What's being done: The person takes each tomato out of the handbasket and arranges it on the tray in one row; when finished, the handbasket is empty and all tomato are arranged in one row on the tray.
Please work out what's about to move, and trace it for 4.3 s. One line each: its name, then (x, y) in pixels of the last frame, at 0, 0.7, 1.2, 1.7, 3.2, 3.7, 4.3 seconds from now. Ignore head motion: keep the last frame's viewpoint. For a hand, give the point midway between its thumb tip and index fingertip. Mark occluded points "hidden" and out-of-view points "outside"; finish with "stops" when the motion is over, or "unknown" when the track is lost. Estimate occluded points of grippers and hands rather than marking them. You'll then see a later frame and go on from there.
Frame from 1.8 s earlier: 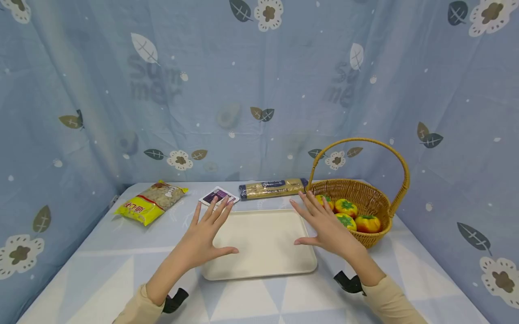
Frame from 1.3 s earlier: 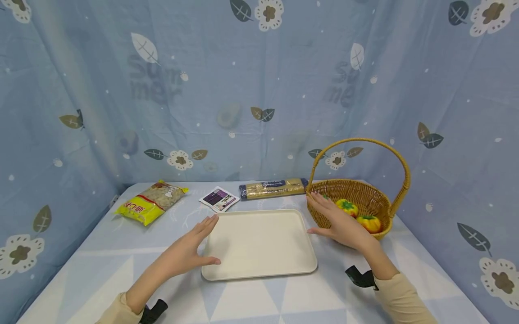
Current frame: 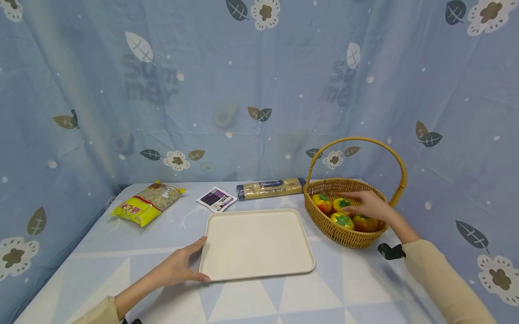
red-yellow tomato: (342, 206) (343, 205) (343, 205) (347, 205) (338, 195) (321, 200) (301, 208)
right hand: (340, 202) (342, 206) (341, 206) (344, 204) (338, 195) (322, 201) (301, 208)

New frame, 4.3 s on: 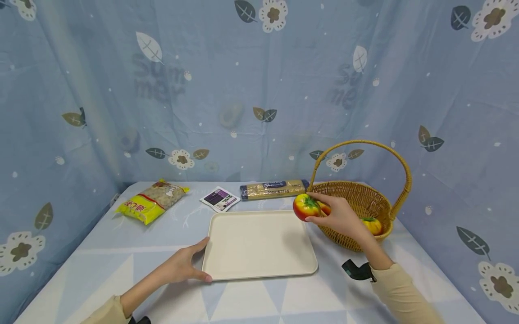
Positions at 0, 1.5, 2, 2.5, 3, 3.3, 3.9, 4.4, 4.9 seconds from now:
red-yellow tomato: (307, 207) (256, 223) (241, 230) (228, 234) (223, 236) stops
right hand: (305, 208) (253, 223) (237, 229) (224, 234) (220, 235) (219, 236) (221, 237) (222, 237) (228, 234)

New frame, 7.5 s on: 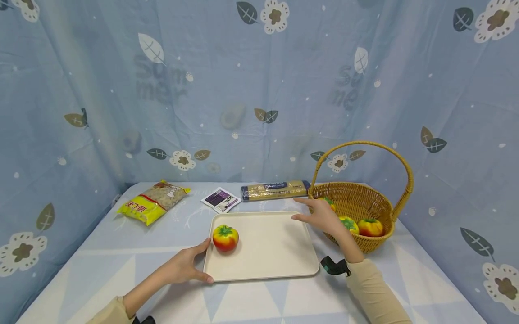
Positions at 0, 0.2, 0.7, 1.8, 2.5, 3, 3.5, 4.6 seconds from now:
right hand: (290, 209) (296, 206) (310, 202) (327, 198) (326, 202) (325, 205) (327, 201) (333, 196)

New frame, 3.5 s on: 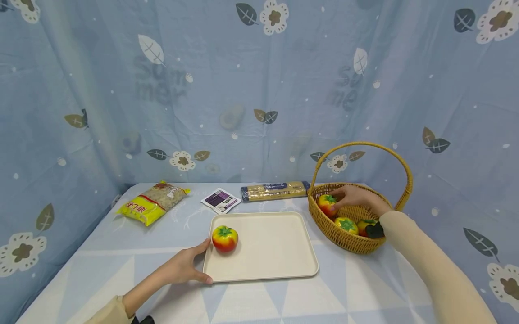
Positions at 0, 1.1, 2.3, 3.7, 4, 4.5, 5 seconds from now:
red-yellow tomato: (328, 205) (333, 199) (298, 212) (258, 236) (254, 235) stops
right hand: (327, 202) (333, 197) (298, 212) (257, 234) (253, 234) stops

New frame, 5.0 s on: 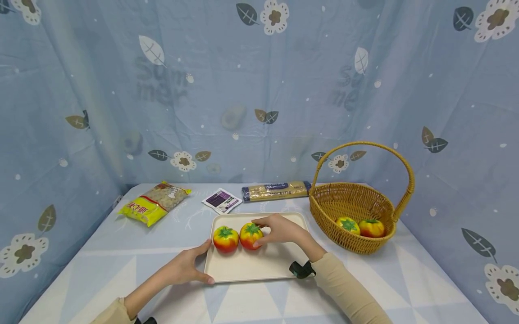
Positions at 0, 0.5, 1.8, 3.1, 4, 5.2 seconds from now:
right hand: (251, 235) (251, 233) (294, 226) (341, 220) (352, 223) (348, 220)

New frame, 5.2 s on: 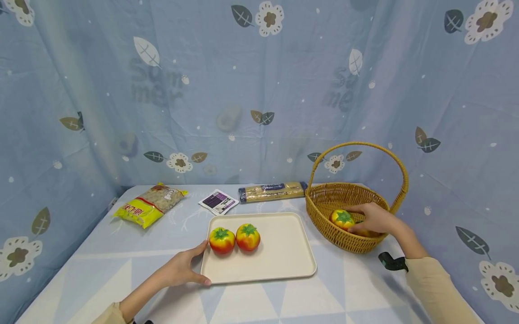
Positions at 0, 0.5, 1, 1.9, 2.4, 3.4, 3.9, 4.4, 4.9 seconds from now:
red-yellow tomato: (342, 221) (339, 212) (329, 206) (299, 219) (287, 229) (272, 234) stops
right hand: (343, 220) (341, 211) (329, 206) (300, 218) (288, 228) (272, 233) (271, 231) (272, 231) (277, 229)

